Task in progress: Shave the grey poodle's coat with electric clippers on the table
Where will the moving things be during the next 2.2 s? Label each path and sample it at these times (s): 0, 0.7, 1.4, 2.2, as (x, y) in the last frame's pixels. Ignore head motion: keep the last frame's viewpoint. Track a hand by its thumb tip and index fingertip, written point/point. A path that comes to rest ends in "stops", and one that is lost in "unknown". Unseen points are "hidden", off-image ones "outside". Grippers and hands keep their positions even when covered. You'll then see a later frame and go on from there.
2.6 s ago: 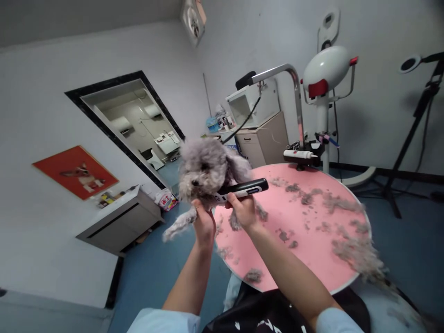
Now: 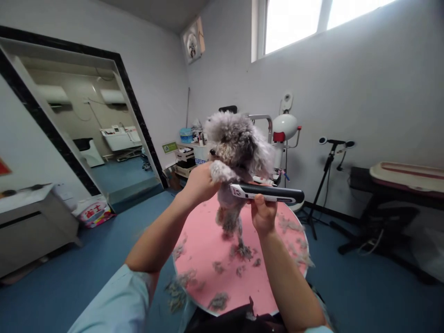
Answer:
black and white electric clippers: (266, 193) (275, 178) (255, 180) (277, 185)
grey poodle: (233, 180) (222, 187) (215, 185) (221, 188)
left hand: (222, 172)/(219, 176) (251, 146)/(241, 160) (253, 138)/(245, 153) (264, 142)/(257, 155)
right hand: (256, 192)/(258, 182) (239, 180)/(247, 180) (228, 186)/(237, 182) (237, 188)/(245, 180)

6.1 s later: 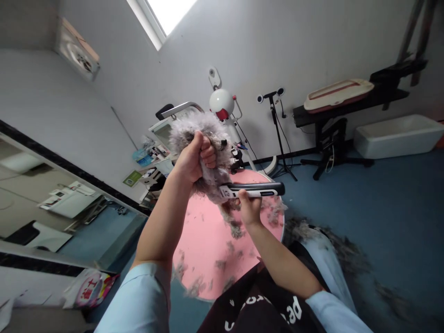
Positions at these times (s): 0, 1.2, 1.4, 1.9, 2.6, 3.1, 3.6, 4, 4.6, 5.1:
black and white electric clippers: (253, 190) (229, 180) (232, 178) (224, 173) (216, 180) (223, 182) (233, 218) (238, 236) (244, 221) (234, 227)
grey poodle: (212, 171) (198, 159) (197, 160) (197, 161) (195, 164) (191, 159) (192, 168) (204, 192) (208, 211) (214, 210)
left hand: (203, 122)/(203, 149) (165, 120)/(175, 148) (162, 124)/(173, 149) (153, 120)/(165, 150) (147, 113)/(162, 150) (163, 92)/(175, 128) (167, 179)/(188, 190) (216, 231)/(219, 219) (205, 230)/(213, 236) (202, 241)/(205, 251)
right hand: (235, 188)/(236, 191) (229, 176)/(226, 178) (227, 177)/(227, 177) (211, 183)/(215, 169) (200, 193)/(208, 177) (201, 189)/(209, 170) unknown

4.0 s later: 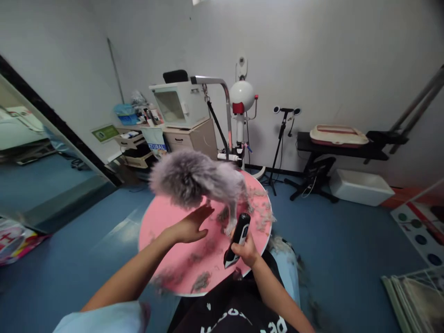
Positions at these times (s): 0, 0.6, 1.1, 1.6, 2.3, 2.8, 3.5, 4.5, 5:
black and white electric clippers: (237, 240) (241, 225) (231, 228) (228, 231) (223, 240) (217, 243) (201, 258) (207, 233) (210, 215)
grey poodle: (210, 182) (208, 203) (214, 205) (206, 207) (203, 208) (198, 206) (193, 208) (183, 212) (183, 204)
left hand: (213, 227)/(217, 215) (198, 222)/(209, 232) (193, 233)/(197, 246) (189, 235)/(191, 250) (186, 237)/(186, 251) (184, 238)/(183, 251) (177, 241)/(176, 254) (170, 243)/(169, 258) (180, 235)/(182, 253)
right hand: (228, 246)/(232, 240) (238, 229)/(235, 232) (222, 228)/(220, 229) (217, 236)/(219, 225) (208, 245)/(210, 232) (204, 245)/(207, 233) (195, 252)/(193, 244) (194, 235)/(197, 228) (208, 211)/(209, 216)

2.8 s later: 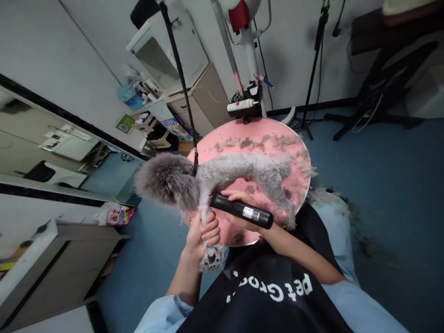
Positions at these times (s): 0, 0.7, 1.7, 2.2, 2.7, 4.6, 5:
black and white electric clippers: (241, 211) (227, 226) (229, 200) (228, 181) (221, 187) (186, 196) (215, 215)
grey poodle: (212, 175) (205, 178) (197, 184) (195, 176) (192, 179) (175, 177) (182, 180)
left hand: (207, 208)/(205, 223) (201, 212)/(199, 227) (196, 214)/(195, 229) (203, 205)/(207, 223) (203, 210)/(208, 229) (190, 211)/(208, 215) (203, 197)/(211, 205)
right hand: (227, 214)/(227, 203) (220, 221)/(215, 214) (216, 204)/(217, 197) (223, 178)/(228, 182) (218, 183)/(223, 190) (183, 208)/(190, 196) (210, 230)/(210, 217)

